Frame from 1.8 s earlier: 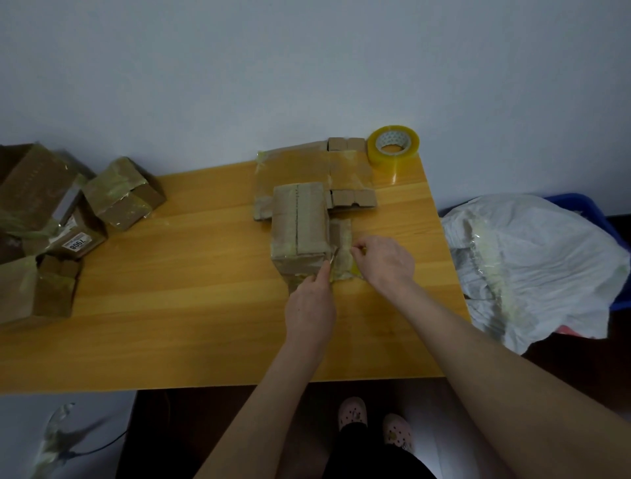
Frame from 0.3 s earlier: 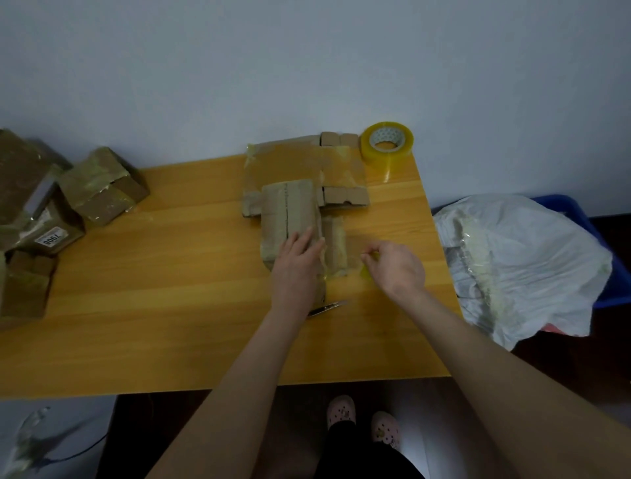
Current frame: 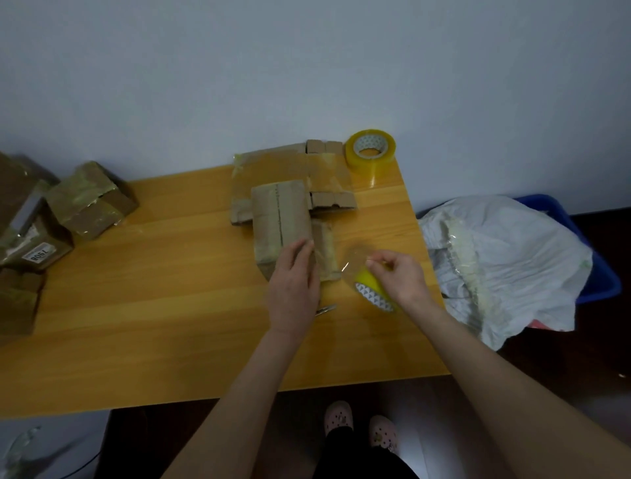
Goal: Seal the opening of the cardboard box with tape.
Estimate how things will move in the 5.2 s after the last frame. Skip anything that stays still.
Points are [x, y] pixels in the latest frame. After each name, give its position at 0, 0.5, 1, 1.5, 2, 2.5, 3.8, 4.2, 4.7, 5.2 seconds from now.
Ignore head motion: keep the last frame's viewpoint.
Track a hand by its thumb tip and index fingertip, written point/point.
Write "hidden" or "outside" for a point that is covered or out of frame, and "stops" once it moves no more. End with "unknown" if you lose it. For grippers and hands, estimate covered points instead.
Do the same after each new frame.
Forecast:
small cardboard box with white shipping label: [286, 232] [286, 232] [286, 232] [286, 232] [286, 232] [286, 232] [276, 238] stops
left hand: [314, 267]/[310, 244] [321, 251]/[321, 227] [352, 265]/[354, 264] [358, 274]/[361, 271] [290, 282]/[295, 269] [298, 279]/[303, 269] [259, 267]/[243, 239] [249, 265]/[235, 246] [265, 268]/[245, 245] [255, 248]/[253, 247]
right hand: [366, 260]/[366, 259] [365, 260]/[363, 257] [365, 271]/[372, 242] [365, 278]/[362, 253] [364, 306]/[351, 280] [294, 261]/[298, 244] [299, 263]/[296, 229] [303, 262]/[302, 256] [291, 268]/[304, 257] [284, 252]/[300, 251]

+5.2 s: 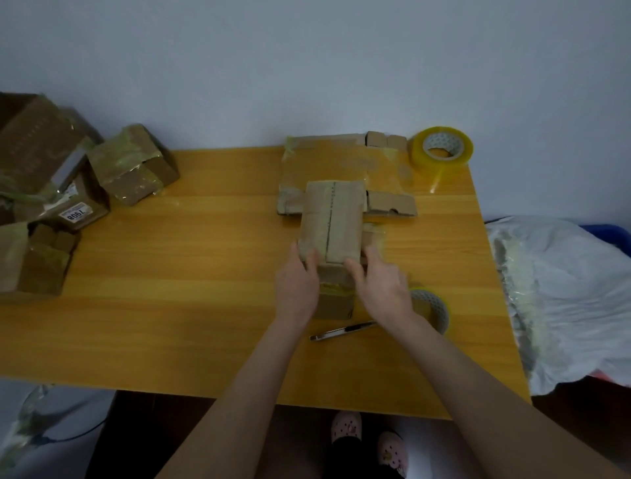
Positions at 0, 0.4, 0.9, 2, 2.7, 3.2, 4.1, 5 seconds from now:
small cardboard box with white shipping label: [332, 237] [320, 240] [292, 249] [303, 242] [298, 246] [292, 242] stops
thin roll of yellow packing tape: [424, 314] [424, 314] [424, 314] [424, 314] [420, 313] [397, 267] [348, 316] [359, 279]
left hand: [313, 245]/[307, 242] [321, 268]/[269, 218] [250, 281]/[268, 201] [286, 236]/[277, 216] [293, 272]/[316, 243] [360, 239]/[360, 183] [252, 262]/[255, 274] [224, 257]/[229, 263]
right hand: [345, 255]/[359, 256] [321, 292]/[304, 278] [324, 225]/[353, 210] [326, 246]/[327, 248] [388, 324]/[409, 309] [399, 290]/[394, 268] [344, 311]/[361, 324] [345, 265]/[357, 251]

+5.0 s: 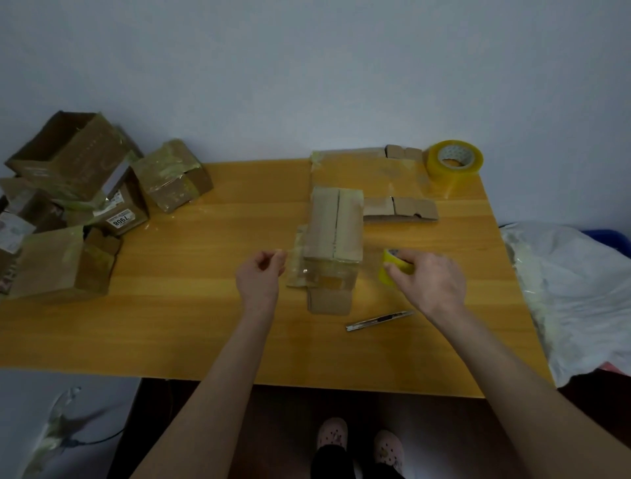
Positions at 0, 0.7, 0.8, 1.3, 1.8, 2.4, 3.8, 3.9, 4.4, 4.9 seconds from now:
small cardboard box with white shipping label: [332, 240] [332, 240] [332, 240] [329, 237] [336, 236] [362, 237] stops
thin roll of yellow packing tape: [397, 268] [374, 255] [372, 255] [377, 263] [406, 264] [418, 271] [420, 278] [420, 277] [417, 279] [413, 280]
slim metal utility knife: [379, 321] [379, 321] [379, 321] [379, 321] [379, 321] [379, 321] [381, 280] [382, 279] [385, 282] [390, 286]
left hand: [277, 250]/[281, 256] [299, 246]/[285, 236] [299, 249]/[295, 240] [323, 283]/[342, 245] [323, 288]/[343, 248] [366, 308]/[379, 289] [361, 292]/[366, 274] [359, 292]/[366, 276] [358, 285]/[359, 277] [348, 293]/[350, 287]
right hand: [387, 254]/[394, 243] [365, 248]/[374, 239] [362, 248]/[372, 240] [370, 278]/[376, 269] [394, 261]/[398, 246] [403, 258]/[401, 256] [400, 258]/[400, 264] [402, 257]/[400, 264] [394, 256]/[391, 260] [397, 264]/[394, 269]

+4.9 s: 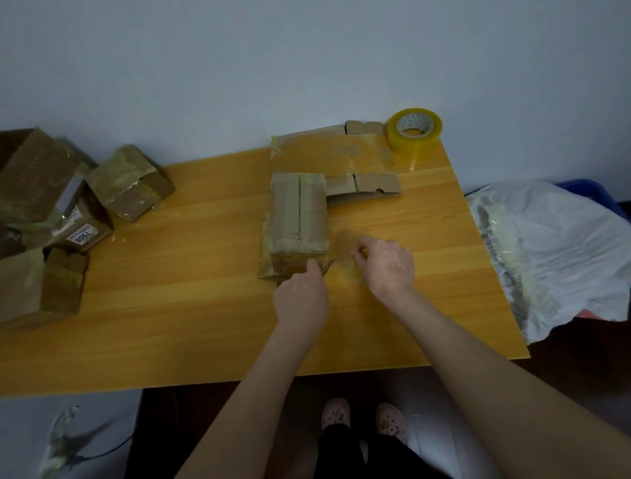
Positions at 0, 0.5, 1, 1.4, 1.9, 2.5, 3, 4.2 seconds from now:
small cardboard box with white shipping label: [298, 225] [298, 225] [298, 225] [298, 225] [298, 225] [282, 219] stops
thin roll of yellow packing tape: [369, 259] [372, 264] [382, 265] [379, 268] [378, 272] [402, 292] stops
slim metal utility knife: [324, 271] [328, 302] [317, 309] stops
left hand: [308, 280]/[312, 274] [315, 299]/[325, 286] [299, 252]/[300, 223] [359, 256]/[353, 236] [356, 256]/[355, 264] [267, 249]/[263, 225] [270, 256]/[254, 225] [268, 231]/[261, 220]
right hand: [355, 245]/[355, 250] [357, 245]/[361, 248] [371, 249]/[374, 250] [370, 252]/[374, 253] [365, 268]/[377, 239] [306, 251]/[315, 224] [314, 252]/[305, 223] [297, 245]/[299, 213]

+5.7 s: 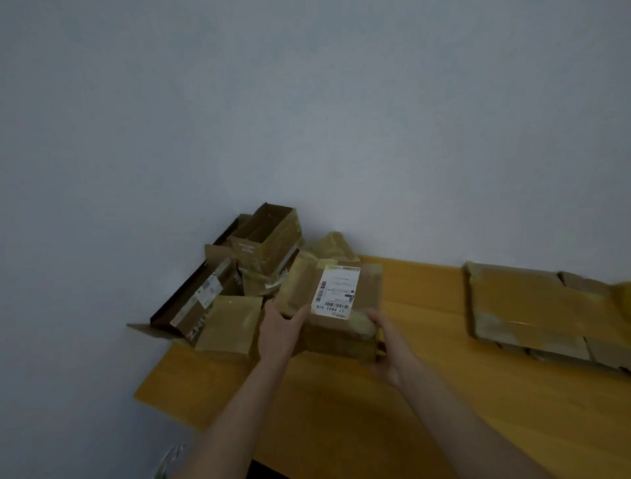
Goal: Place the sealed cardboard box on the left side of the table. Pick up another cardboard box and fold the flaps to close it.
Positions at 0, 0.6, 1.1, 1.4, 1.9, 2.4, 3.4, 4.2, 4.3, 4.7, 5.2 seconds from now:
small cardboard box with white shipping label: [332, 301] [308, 301] [309, 300] [300, 295] stops
cardboard box with orange-brown taped sides: [548, 316] [548, 316] [548, 316] [548, 316] [540, 312] [549, 290] [574, 361] [599, 377] [593, 374] [626, 386] [610, 382]
left hand: [309, 306]/[283, 298] [267, 300]/[263, 288] [266, 294]/[257, 269] [315, 292]/[320, 275] [495, 313]/[463, 292] [523, 266]/[513, 274] [525, 385]/[500, 334] [616, 390]/[568, 320] [608, 391]/[565, 330] [611, 394]/[581, 339] [572, 392]/[574, 341]
right hand: [363, 314]/[362, 322] [313, 312]/[326, 315] [306, 317]/[331, 314] [324, 304]/[339, 306] [558, 323]/[580, 322] [617, 298]/[613, 315] outside outside outside outside outside

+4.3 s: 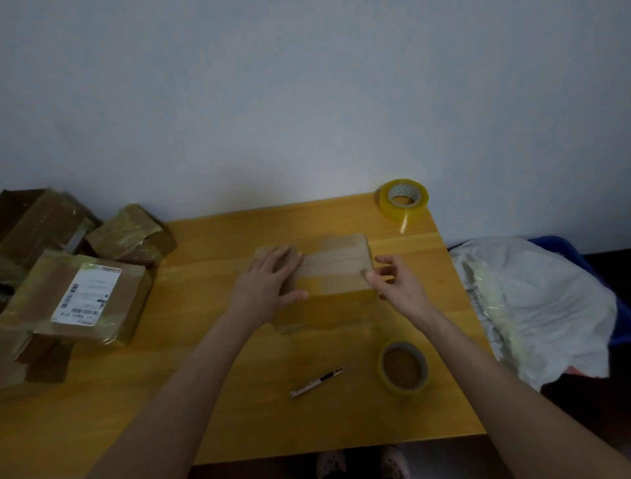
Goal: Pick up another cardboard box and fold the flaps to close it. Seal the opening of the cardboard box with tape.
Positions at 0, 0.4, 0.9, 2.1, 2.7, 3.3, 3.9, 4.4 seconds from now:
thin roll of yellow packing tape: [403, 366] [403, 366] [360, 308] [341, 248] [338, 258] [336, 252] [333, 244] [378, 233]
cardboard box with orange-brown taped sides: [318, 279] [322, 289] [316, 288] [305, 288] [305, 288] [305, 288] [311, 284] [321, 277]
left hand: [313, 293]/[300, 251] [308, 297]/[303, 256] [303, 300]/[304, 258] [232, 268]/[236, 283] [223, 249]/[230, 259] [230, 266]/[235, 274] [320, 281]/[286, 247] [317, 283]/[297, 245]
right hand: [366, 271]/[376, 261] [425, 377]/[411, 361] [361, 330]/[363, 322] [311, 239]/[309, 217] [306, 259]/[301, 238] [304, 252]/[298, 229] [329, 256]/[330, 218] [369, 242]/[353, 207]

